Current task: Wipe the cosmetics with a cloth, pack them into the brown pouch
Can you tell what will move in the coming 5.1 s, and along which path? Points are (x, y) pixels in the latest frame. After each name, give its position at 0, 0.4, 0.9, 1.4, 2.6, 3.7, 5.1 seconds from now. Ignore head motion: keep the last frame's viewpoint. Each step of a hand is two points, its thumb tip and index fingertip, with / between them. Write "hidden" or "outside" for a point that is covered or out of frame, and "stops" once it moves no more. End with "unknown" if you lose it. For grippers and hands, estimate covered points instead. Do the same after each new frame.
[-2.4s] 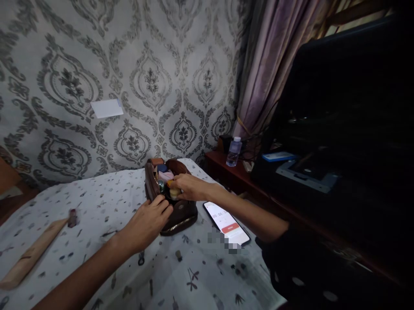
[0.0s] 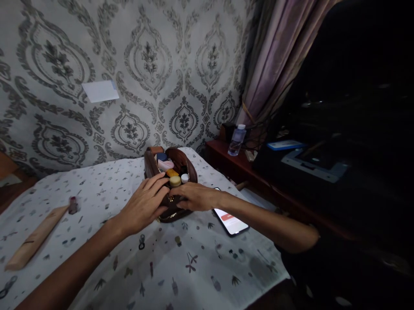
small pink lip gloss tube: (73, 205) (73, 205) (71, 203) (70, 202) (82, 211) (116, 237) (86, 247)
left hand: (165, 203)/(170, 194) (147, 206)/(154, 190) (86, 206)/(86, 197) (76, 208)/(77, 207) (87, 216)/(84, 212) (110, 232)/(113, 215) (105, 235)/(105, 243)
right hand: (178, 205)/(169, 201) (177, 207)/(167, 198) (174, 203)/(168, 191) (176, 203)/(168, 192) (180, 200)/(173, 195) (122, 235)/(127, 229) (108, 241)/(112, 231)

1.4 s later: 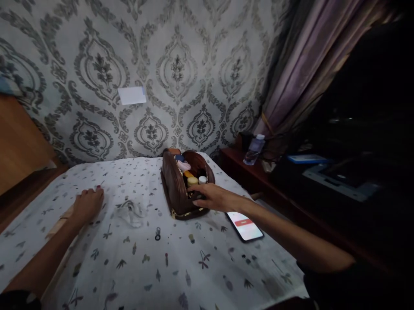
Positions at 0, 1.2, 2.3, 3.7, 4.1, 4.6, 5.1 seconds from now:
small pink lip gloss tube: (99, 189) (115, 197) (147, 221) (122, 226) (116, 233) (112, 256) (122, 248)
white wiping cloth: (128, 213) (128, 213) (133, 215) (133, 216) (130, 217) (105, 232) (123, 235)
left hand: (102, 195)/(101, 195) (115, 202)/(112, 198) (131, 220)/(133, 206) (126, 222)/(125, 229) (128, 223)/(124, 228) (97, 242)/(104, 233) (119, 242)/(123, 236)
right hand: (195, 202)/(186, 191) (198, 200)/(191, 194) (147, 222)/(147, 219) (134, 226)/(135, 219) (128, 240)/(128, 226) (128, 240)/(131, 238) (132, 247)/(131, 237)

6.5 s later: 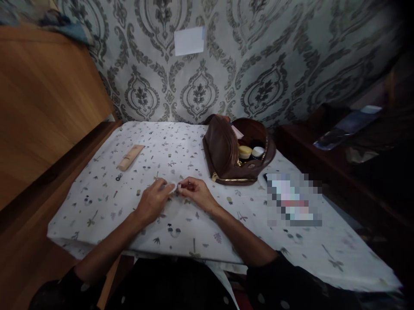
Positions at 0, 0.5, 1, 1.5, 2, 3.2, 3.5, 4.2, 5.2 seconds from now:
small pink lip gloss tube: (178, 187) (171, 188) (177, 191) (171, 192) (178, 196) (174, 199) (179, 198) (169, 199) (169, 199)
white wiping cloth: (173, 189) (158, 190) (170, 193) (159, 192) (172, 195) (163, 199) (174, 198) (157, 201) (156, 200)
left hand: (166, 190)/(173, 186) (152, 194)/(160, 190) (163, 195)/(171, 190) (153, 195)/(160, 190) (165, 197)/(173, 192) (158, 203)/(166, 195) (168, 205)/(175, 198) (151, 206)/(158, 198) (151, 206)/(157, 198)
right hand: (177, 190)/(179, 187) (178, 193)/(177, 181) (179, 196)/(174, 182) (176, 193)/(175, 190) (176, 200)/(177, 197) (176, 203)/(175, 197) (175, 204)/(170, 197) (175, 201)/(172, 198) (172, 206)/(170, 197)

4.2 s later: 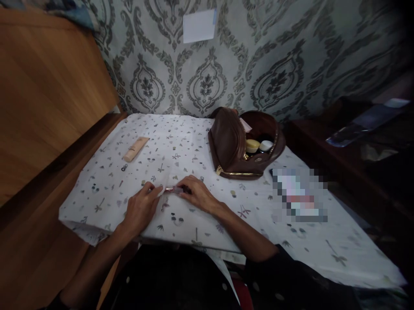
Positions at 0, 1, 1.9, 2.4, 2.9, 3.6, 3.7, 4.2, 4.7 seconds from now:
white wiping cloth: (161, 191) (160, 190) (171, 192) (157, 195) (177, 190) (160, 192) (171, 190) (154, 198) (150, 186)
left hand: (156, 196)/(162, 188) (155, 195)/(161, 188) (162, 198)/(171, 188) (151, 200)/(157, 191) (166, 199)/(176, 188) (154, 200)/(163, 189) (161, 198)/(170, 188) (151, 202)/(157, 194) (153, 190)/(157, 182)
right hand: (179, 192)/(176, 189) (176, 197)/(174, 188) (176, 195)/(172, 181) (175, 194)/(173, 189) (176, 195)/(175, 192) (174, 196)/(173, 184) (174, 197)/(172, 183) (174, 197)/(171, 192) (175, 191)/(174, 185)

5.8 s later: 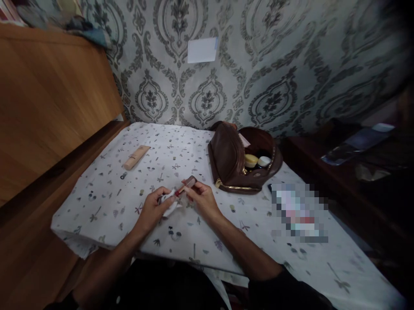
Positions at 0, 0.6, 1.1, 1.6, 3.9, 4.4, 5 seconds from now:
small pink lip gloss tube: (185, 187) (186, 195) (229, 175) (257, 141) (267, 153) (259, 156) (251, 160)
white wiping cloth: (169, 203) (181, 193) (172, 191) (176, 193) (207, 185) hidden hidden
left hand: (175, 195)/(172, 198) (176, 196)/(184, 190) (176, 193)/(176, 190) (179, 197)/(178, 192) (208, 186)/(216, 176) (225, 174)/(238, 161) (220, 179)/(239, 165)
right hand: (183, 187)/(182, 183) (177, 199)/(184, 201) (224, 176)/(230, 173) (257, 151)/(261, 139) (268, 156)/(269, 152) (253, 159)/(250, 163) (253, 156)/(245, 155)

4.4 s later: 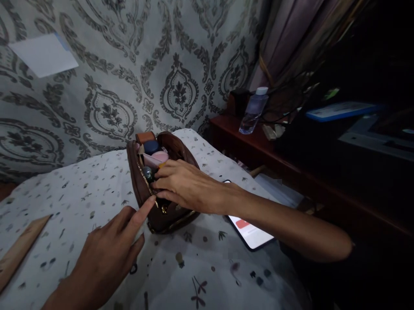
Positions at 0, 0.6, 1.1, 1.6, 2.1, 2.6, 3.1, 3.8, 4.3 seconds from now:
white wiping cloth: hidden hidden (119, 276) (123, 286) (120, 290) (123, 287) (121, 287) (71, 304) outside
left hand: (135, 230)/(148, 198) (130, 247)/(142, 212) (111, 282)/(126, 250) (111, 294)/(128, 263) (112, 297)/(125, 271) (114, 293)/(126, 268) (112, 293)/(125, 269) outside/(81, 283) outside
right hand: (157, 194)/(159, 199) (155, 189)/(149, 189) (167, 185)/(157, 191) (162, 198)/(158, 194) (158, 197)/(159, 193) (159, 191)/(156, 187) (158, 187)/(154, 180) (134, 174)/(123, 161) outside

